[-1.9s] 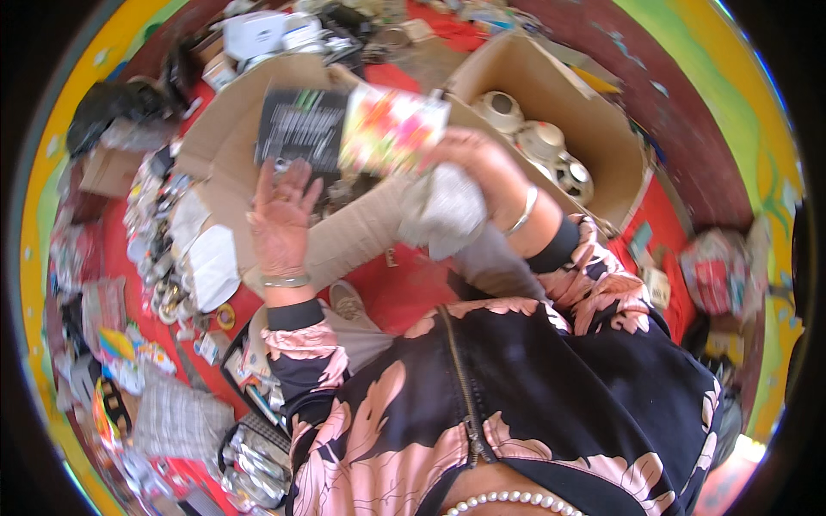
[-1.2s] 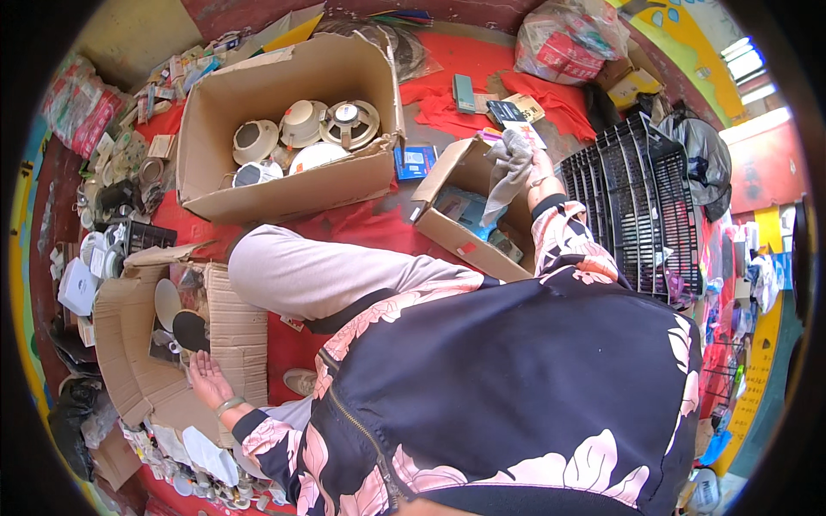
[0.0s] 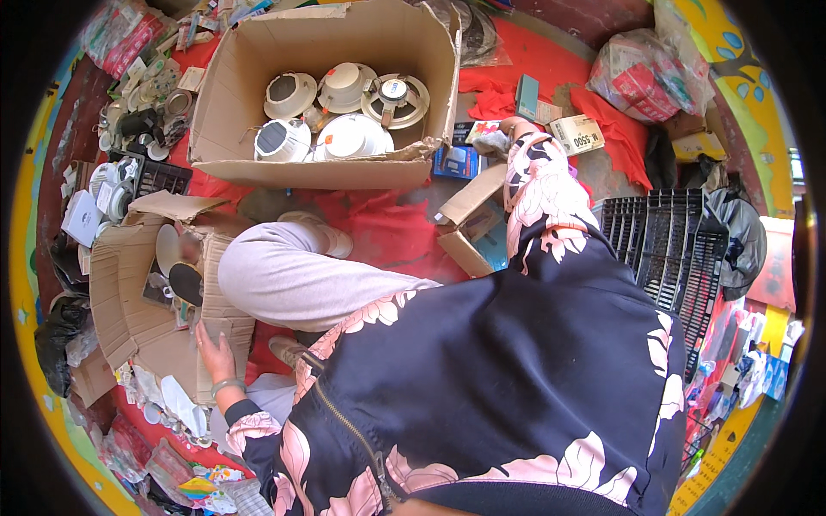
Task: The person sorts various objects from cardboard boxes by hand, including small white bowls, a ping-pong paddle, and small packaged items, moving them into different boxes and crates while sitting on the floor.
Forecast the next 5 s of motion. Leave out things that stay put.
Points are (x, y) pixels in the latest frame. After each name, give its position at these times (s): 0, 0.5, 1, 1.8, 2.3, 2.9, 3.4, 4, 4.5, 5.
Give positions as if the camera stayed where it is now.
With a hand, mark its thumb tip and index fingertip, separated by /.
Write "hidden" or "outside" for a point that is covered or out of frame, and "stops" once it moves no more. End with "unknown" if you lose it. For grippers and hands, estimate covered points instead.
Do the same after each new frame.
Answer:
grey cleaning cloth: (490, 141) (384, 186) (182, 309) (190, 287) (189, 276) (191, 336) (199, 346) (560, 107) (481, 129) (495, 88)
black and floral flat package: (475, 133) hidden hidden hidden hidden hidden hidden (471, 154) hidden hidden
ping-pong paddle: (186, 284) (186, 284) (186, 284) (186, 284) (186, 287) (93, 331) (99, 284) hidden hidden hidden
left hand: (219, 337)/(199, 319) (225, 349)/(212, 332) (244, 344)/(231, 318) (202, 317)/(194, 303) (187, 318)/(178, 312) (131, 350)/(141, 335) (146, 350)/(160, 323) (206, 326)/(219, 321) (220, 343)/(231, 341) (194, 370)/(207, 379)
right hand: (499, 129)/(503, 131) (485, 102)/(489, 110) (151, 305)/(155, 299) (210, 333)/(212, 333) (208, 330)/(213, 325) (163, 331)/(163, 326) (149, 332)/(161, 330) (566, 67)/(561, 70) (508, 129)/(509, 133) (470, 54)/(472, 60)

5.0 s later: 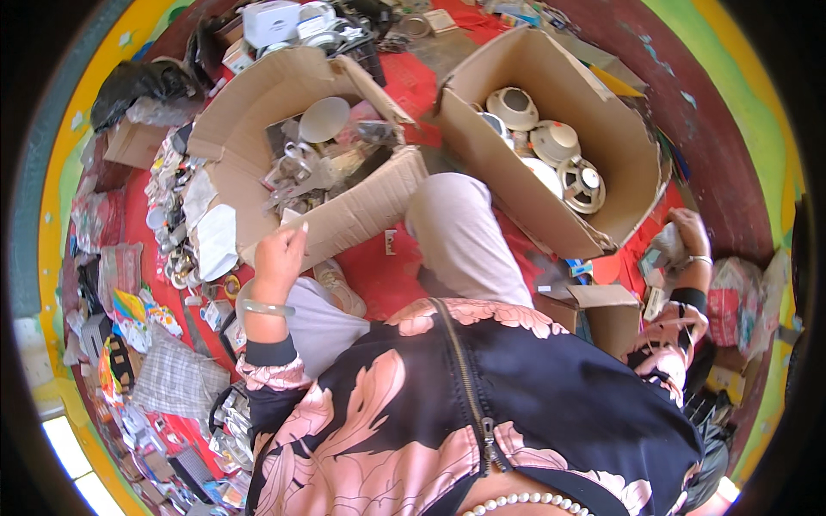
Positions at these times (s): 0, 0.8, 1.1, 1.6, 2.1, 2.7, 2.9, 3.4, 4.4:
grey cleaning cloth: (665, 248) (353, 159) (344, 165) (431, 105) (686, 268) (657, 268) (647, 165) (386, 127) (328, 135)
white round mesh cover: (324, 119) (324, 119) (321, 124) (369, 57) (713, 229) (600, 269) (600, 269) hidden hidden
white switch in clear plastic bag: (372, 132) (372, 132) (372, 132) (372, 132) (372, 132) (372, 132) (372, 132) (368, 128) (259, 177)
left hand: (302, 226)/(299, 244) (196, 187)/(203, 179) (196, 193)/(203, 183) (204, 185)/(211, 172) (227, 178)/(235, 169) (238, 189)/(247, 184) (229, 176)/(236, 168) (347, 226)/(345, 204) (209, 182)/(250, 143)
right hand: (670, 214)/(668, 218) (341, 134)/(337, 142) (329, 135)/(327, 145) (417, 58)/(414, 55) (710, 248)/(710, 253) (680, 251)/(680, 253) (661, 125)/(657, 116) (370, 110)/(373, 107) (288, 174)/(273, 162)

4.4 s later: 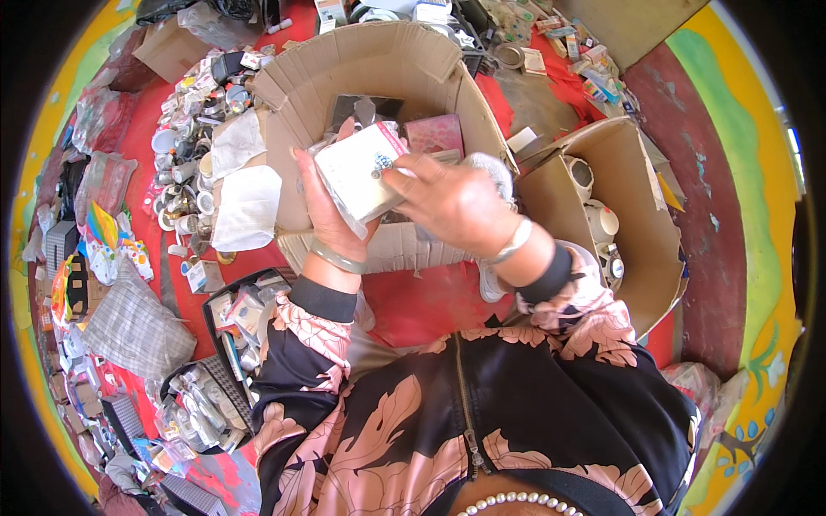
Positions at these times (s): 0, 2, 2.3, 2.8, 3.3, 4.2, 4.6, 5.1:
grey cleaning cloth: (489, 174) (433, 132) (440, 141) (424, 94) (397, 149) (468, 87) (397, 110) (358, 130)
white switch in clear plastic bag: (363, 172) (393, 167) (363, 150) (391, 94) (329, 136) (386, 163) (383, 176) (376, 194)
left hand: (295, 150)/(363, 122) (351, 140)/(391, 131) (302, 132)/(349, 109) (334, 135)/(375, 137) (281, 128)/(341, 106) (389, 188)/(412, 126) (380, 174)/(391, 141) (327, 136)/(371, 125)
right hand: (415, 190)/(404, 168) (436, 96)/(440, 97) (455, 88)/(417, 101) (437, 110)/(441, 84) (402, 162)/(398, 137) (474, 94)/(463, 71) (429, 135)/(397, 131) (378, 164)/(356, 142)

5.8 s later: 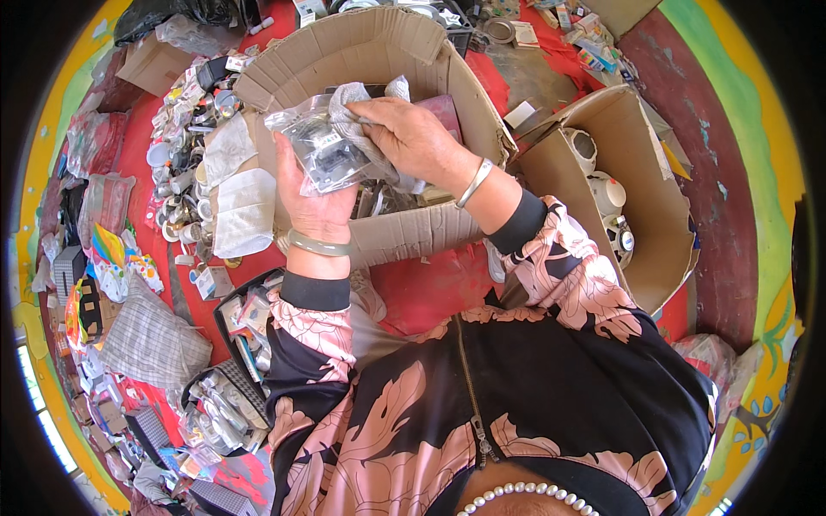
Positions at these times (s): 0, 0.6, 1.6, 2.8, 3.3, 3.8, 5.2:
grey cleaning cloth: (361, 119) (404, 134) (336, 127) (378, 115) (390, 136) (394, 128) (425, 156)
white switch in clear plastic bag: (323, 147) (301, 143) (286, 127) (321, 140) (376, 183) (386, 178) (374, 186)
left hand: (275, 133)/(317, 105) (236, 153)/(282, 107) (262, 137)/(304, 111) (273, 138)/(313, 97) (369, 154)/(378, 137) (372, 149)/(384, 153) (338, 139)/(364, 144)
right hand: (372, 127)/(354, 107) (400, 90)/(388, 62) (341, 192)/(304, 165) (386, 81)/(383, 69) (377, 120)/(365, 100) (377, 109)/(395, 106) (401, 154)/(391, 138)

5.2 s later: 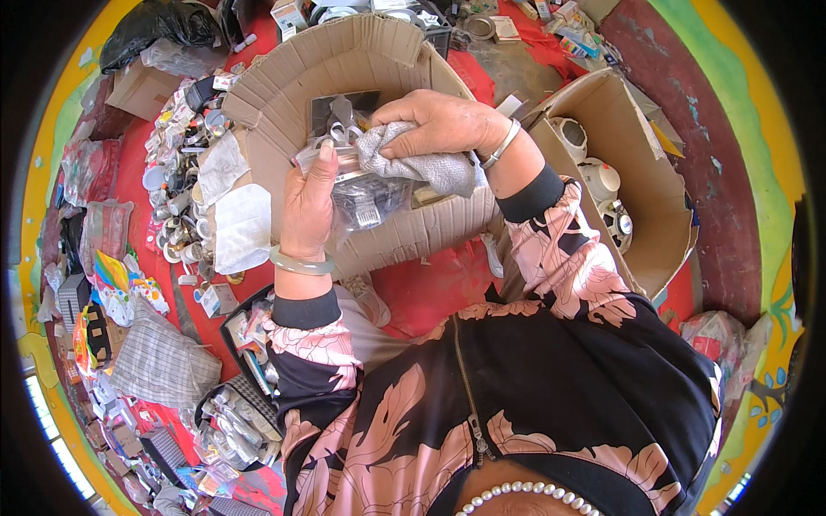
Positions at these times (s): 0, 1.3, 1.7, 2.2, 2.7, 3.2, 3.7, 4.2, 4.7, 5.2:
grey cleaning cloth: (410, 157) (339, 119) (326, 104) (337, 134) (323, 142) (362, 183) (368, 101) (401, 85) (312, 125) (368, 65)
white switch in clear plastic bag: (363, 191) (308, 161) (326, 165) (278, 158) (262, 154) (287, 142) (320, 89) (281, 148) (354, 179) (341, 150)
left hand: (324, 148)/(350, 151) (244, 156)/(276, 127) (251, 153)/(291, 122) (225, 181)/(242, 137) (214, 179)/(230, 136) (232, 166)/(247, 128) (250, 153)/(292, 126) (220, 165)/(265, 116) (302, 147)/(338, 122) (297, 152)/(325, 123)
right hand: (387, 157)/(377, 143) (356, 137)/(336, 112) (334, 103)/(323, 75) (348, 146)/(335, 121) (338, 191)/(307, 177) (348, 124)/(335, 129) (362, 115)/(357, 82) (416, 38)/(404, 17) (338, 141)/(316, 126) (389, 70)/(377, 32)

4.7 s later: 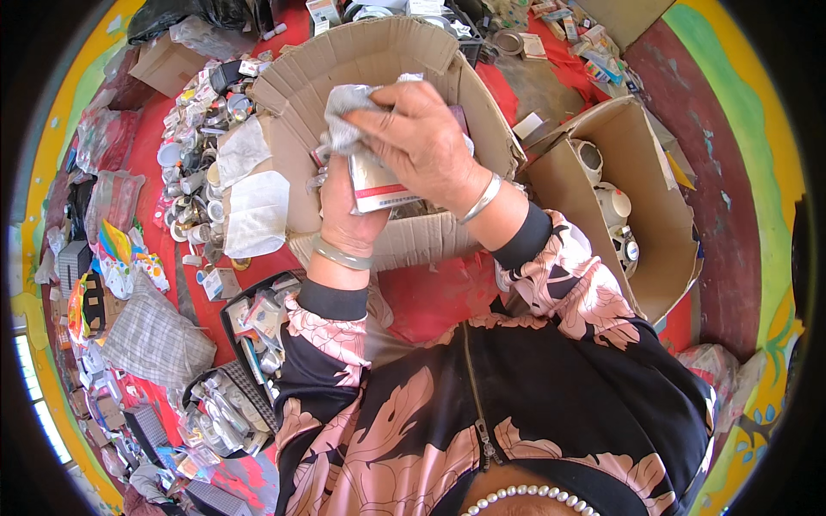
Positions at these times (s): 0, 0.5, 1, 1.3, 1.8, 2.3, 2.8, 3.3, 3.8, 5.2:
grey cleaning cloth: (351, 116) (414, 64) (396, 143) (364, 119) (354, 144) (421, 227) (448, 230) (455, 234) (455, 240) (447, 254)
white switch in clear plastic bag: (382, 175) (374, 145) (306, 142) (409, 181) (333, 142) (204, 422) (296, 402) (319, 325) (330, 320) (331, 328)
left hand: (335, 137)/(373, 117) (330, 141)/(360, 116) (258, 148)/(284, 117) (394, 167)/(390, 128) (315, 137)/(332, 117) (213, 424)/(193, 422) (291, 415)/(289, 406) (307, 331)/(304, 324) (317, 328)/(318, 328) (266, 315)/(264, 322)
right hand: (374, 135)/(356, 117) (433, 72)/(428, 34) (414, 146)/(388, 145) (386, 129)/(370, 105) (384, 168)/(360, 152) (435, 224)/(421, 209) (447, 224)/(443, 206) (456, 228)/(450, 212) (450, 236)/(443, 222) (457, 248)/(448, 234)

